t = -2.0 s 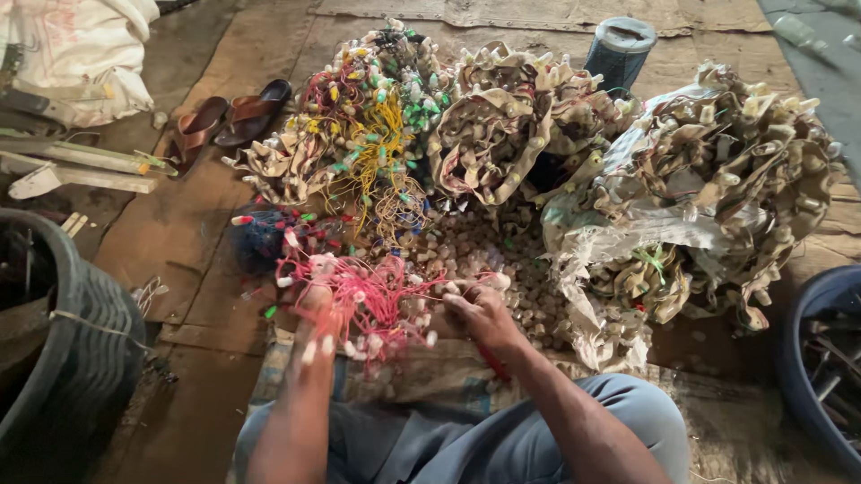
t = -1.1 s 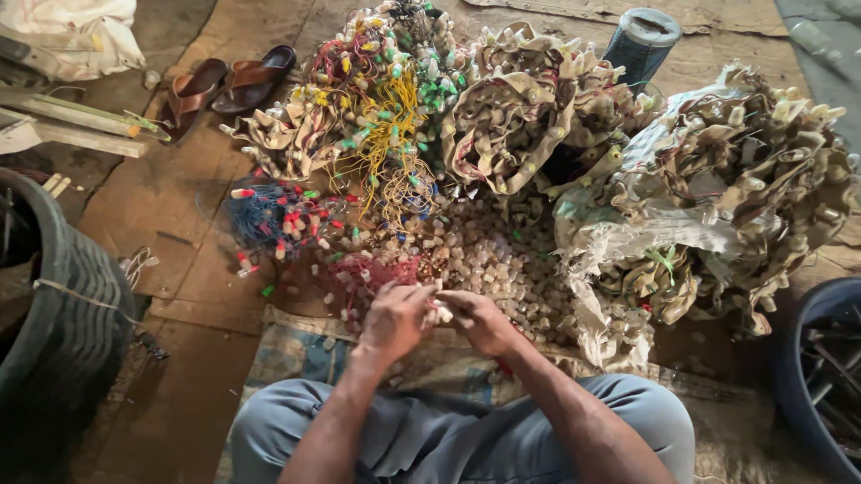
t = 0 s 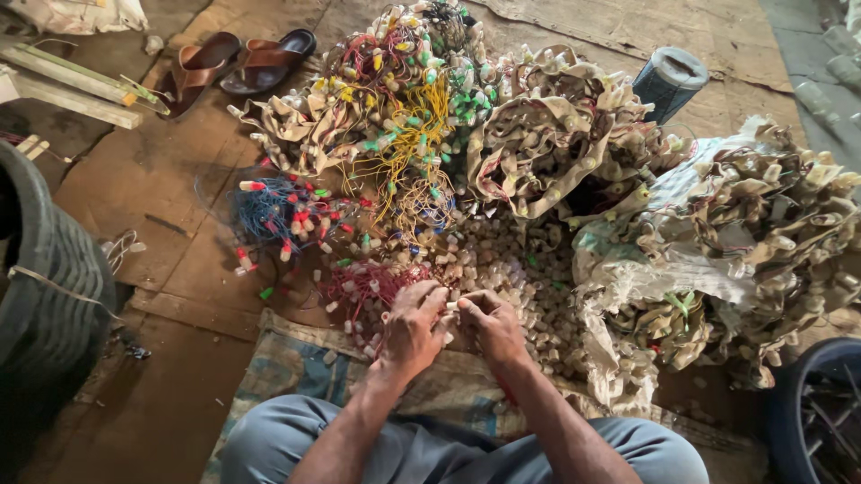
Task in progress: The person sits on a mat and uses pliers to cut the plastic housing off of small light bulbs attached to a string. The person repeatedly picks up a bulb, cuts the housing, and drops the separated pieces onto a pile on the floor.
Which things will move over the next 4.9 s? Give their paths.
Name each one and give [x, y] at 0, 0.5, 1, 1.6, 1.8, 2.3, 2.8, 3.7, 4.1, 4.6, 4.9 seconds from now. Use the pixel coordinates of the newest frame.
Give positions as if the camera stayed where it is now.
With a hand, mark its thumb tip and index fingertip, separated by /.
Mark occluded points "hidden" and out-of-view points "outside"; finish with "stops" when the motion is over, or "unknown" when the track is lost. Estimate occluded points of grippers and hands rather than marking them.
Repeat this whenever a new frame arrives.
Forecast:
red-handled pliers: [500, 380] [500, 380] [500, 380] [500, 380] [500, 380] [500, 380] [500, 380] [493, 343] [468, 334] stops
left hand: [445, 317]/[443, 300] [442, 325]/[448, 304] [445, 327]/[451, 302] [447, 315]/[446, 291] [445, 319]/[449, 287] [448, 313]/[448, 298] [455, 314]/[456, 303] [442, 295]/[435, 286] [427, 284]/[424, 280] stops
right hand: [461, 301]/[457, 304] [464, 314]/[455, 308] [469, 301]/[466, 301] [462, 313]/[457, 304] [458, 316]/[456, 303] [464, 305]/[465, 307] [468, 300]/[466, 307] [496, 361]/[496, 365] [468, 355]/[470, 361] [459, 363]/[474, 359] [457, 360]/[470, 357]

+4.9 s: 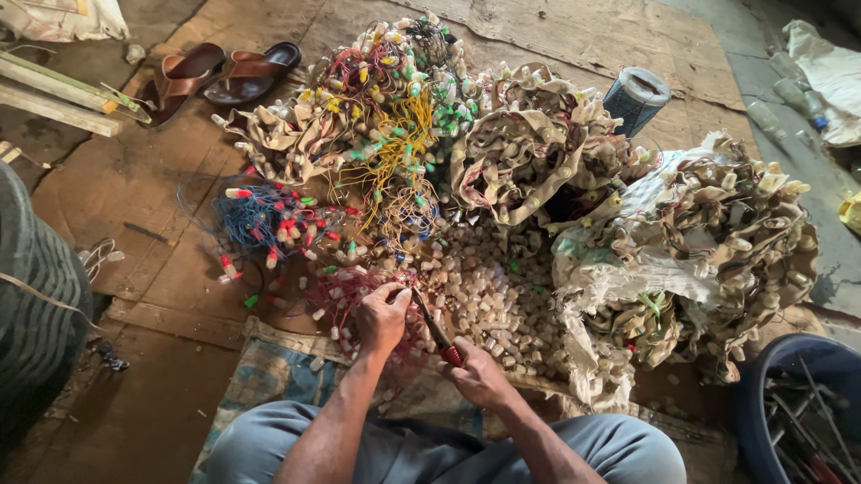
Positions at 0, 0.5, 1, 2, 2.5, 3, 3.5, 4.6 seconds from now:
red-handled pliers: [441, 340] [446, 342] [443, 331] [457, 378] stops
left hand: [407, 290]/[405, 288] [408, 294]/[407, 292] [406, 291]/[404, 288] [427, 326]/[434, 316] [431, 326]/[439, 312] [426, 329]/[434, 317] [425, 333]/[436, 313] [432, 311]/[432, 304]
right hand: [437, 365]/[450, 362] [444, 366]/[459, 359] [443, 351]/[441, 355] [462, 331]/[459, 330] [457, 316]/[450, 319] [455, 323]/[453, 311] [457, 320]/[454, 309] [468, 362]/[473, 360]

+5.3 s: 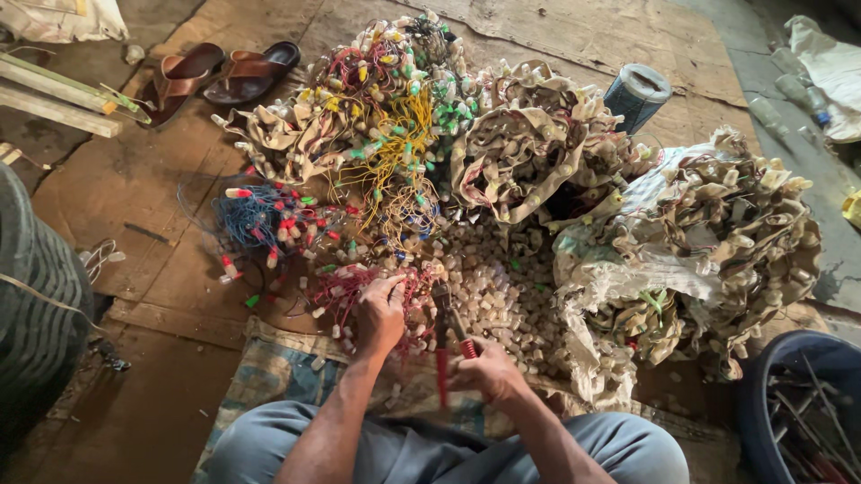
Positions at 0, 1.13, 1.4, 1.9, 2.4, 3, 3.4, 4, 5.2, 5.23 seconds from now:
red-wired string light bundle with white bulbs: [359, 298] [359, 296] [359, 294] [354, 296] [360, 288] [341, 241] [342, 230] [398, 279] [436, 287] [439, 283]
red-handled pliers: [451, 339] [432, 340] [433, 339] [430, 336] [471, 323] [462, 334] [460, 349] stops
left hand: [401, 283]/[400, 276] [404, 292]/[405, 282] [406, 294]/[408, 282] [407, 291]/[407, 281] [401, 293]/[374, 277] [312, 243]/[319, 212] [308, 219]/[316, 203] [364, 255]/[381, 253] [420, 328]/[417, 275] [421, 326]/[420, 275]
right hand: [460, 367]/[452, 349] [440, 370]/[441, 354] [437, 368]/[433, 349] [420, 351]/[427, 362] [459, 322]/[465, 342] [449, 335]/[455, 351] [469, 294]/[481, 276] [471, 277]/[443, 270] [455, 295]/[431, 286] [452, 295]/[430, 288]

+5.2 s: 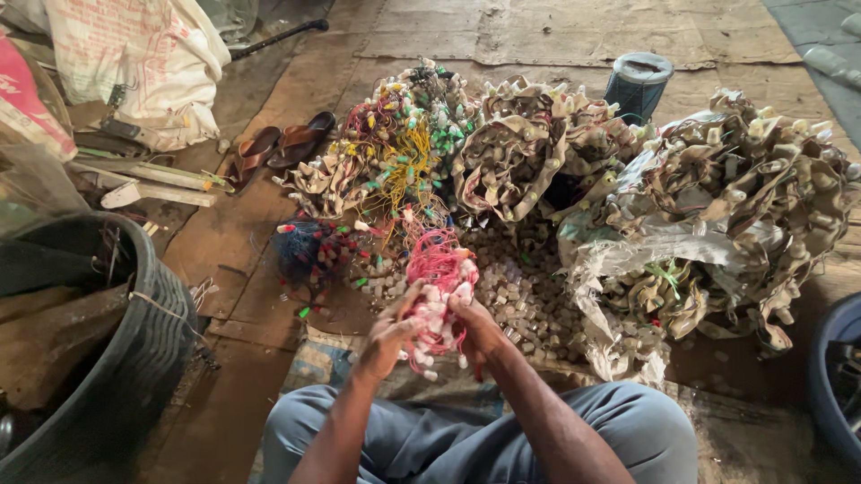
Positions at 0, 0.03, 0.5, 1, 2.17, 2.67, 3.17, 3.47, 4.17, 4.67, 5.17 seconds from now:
red-wired string light bundle with white bulbs: [437, 293] [439, 289] [471, 306] [412, 322] [81, 472] outside outside outside hidden hidden hidden
blue-wired string light bundle with red bulbs: [307, 250] [307, 250] [307, 250] [307, 250] [307, 250] [307, 250] [307, 250] [307, 250] [307, 250] [297, 212] [335, 218]
left hand: [413, 324]/[416, 284] [411, 321]/[418, 283] [358, 291]/[377, 286] [382, 294]/[375, 287] outside outside outside outside [268, 260]/[269, 258] [280, 203]/[276, 207] [297, 183]/[290, 174]
right hand: [456, 298]/[438, 294] [455, 299]/[440, 297] [480, 294]/[453, 296] [440, 304]/[409, 311] [452, 309]/[437, 315] unknown

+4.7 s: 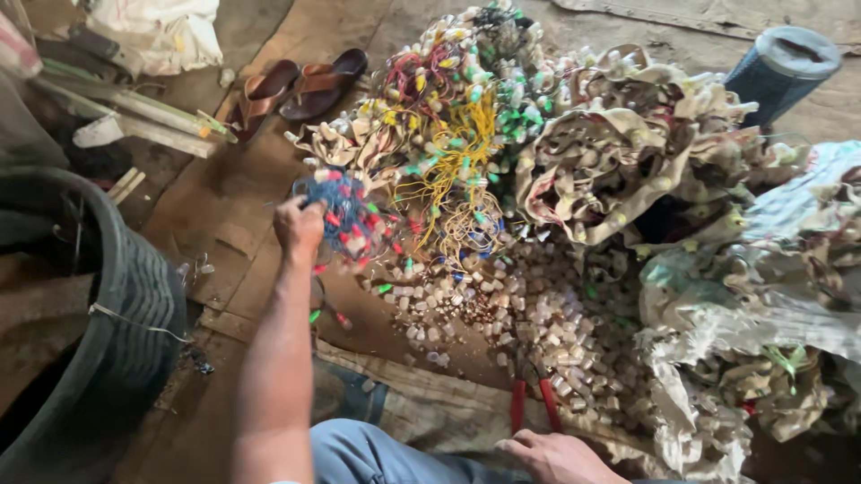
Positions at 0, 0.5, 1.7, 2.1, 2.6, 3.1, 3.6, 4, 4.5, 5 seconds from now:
red-handled pliers: [530, 383] [530, 383] [530, 383] [530, 383] [530, 383] [530, 383] [530, 383] [530, 383] [522, 368] [502, 392]
blue-wired string light bundle with red bulbs: [339, 212] [389, 241] [417, 356] [417, 346] [413, 354] [405, 357] [407, 356] [401, 355] [405, 358] [408, 354]
left hand: [321, 202]/[315, 204] [347, 195]/[339, 183] [391, 323]/[394, 332] [406, 329]/[405, 335] [403, 331]/[394, 338] [446, 359]/[434, 333] [462, 364]/[462, 354] [454, 348]/[453, 345] [448, 335]/[447, 333] [443, 325]/[442, 327]
right hand: [534, 467]/[506, 446] outside/[510, 456] [487, 352]/[498, 314] [440, 371]/[434, 353] [463, 344]/[458, 338] [483, 338]/[476, 342] [488, 342]/[486, 365] [530, 392]/[539, 402] [532, 375]/[532, 378] [500, 420]/[496, 421]

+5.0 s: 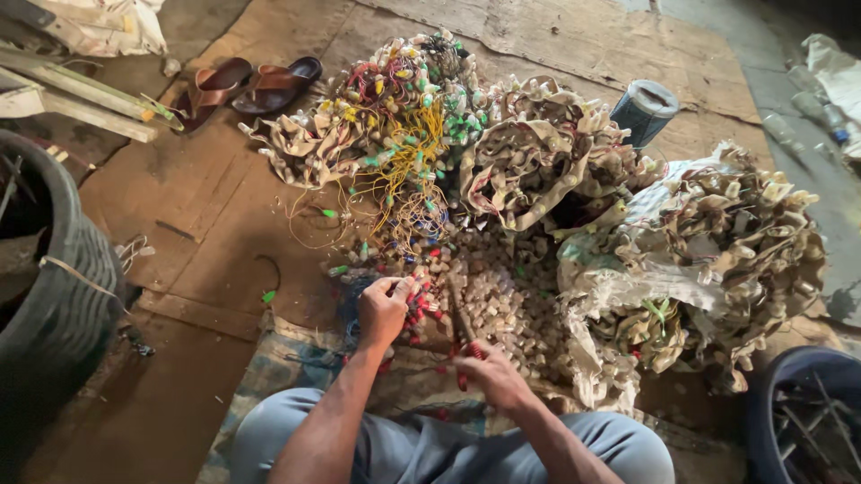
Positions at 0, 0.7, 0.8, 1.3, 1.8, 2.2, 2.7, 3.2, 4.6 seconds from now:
red-handled pliers: [464, 336] [441, 342] [441, 340] [442, 336] [484, 319] [465, 313] [481, 311] [473, 338] [474, 341]
left hand: [409, 278]/[406, 282] [417, 287]/[412, 289] [416, 287]/[412, 289] [418, 288]/[416, 290] [426, 301]/[421, 297] [413, 287]/[406, 273] [430, 357]/[436, 347] [441, 339]/[435, 337] [445, 295]/[446, 300]
right hand: [459, 362]/[454, 365] [437, 367]/[440, 371] [437, 365]/[440, 366] [437, 360]/[440, 372] [468, 324]/[471, 342] [461, 328]/[461, 336] [471, 325]/[474, 329] [469, 342]/[475, 347] [470, 301]/[459, 295]

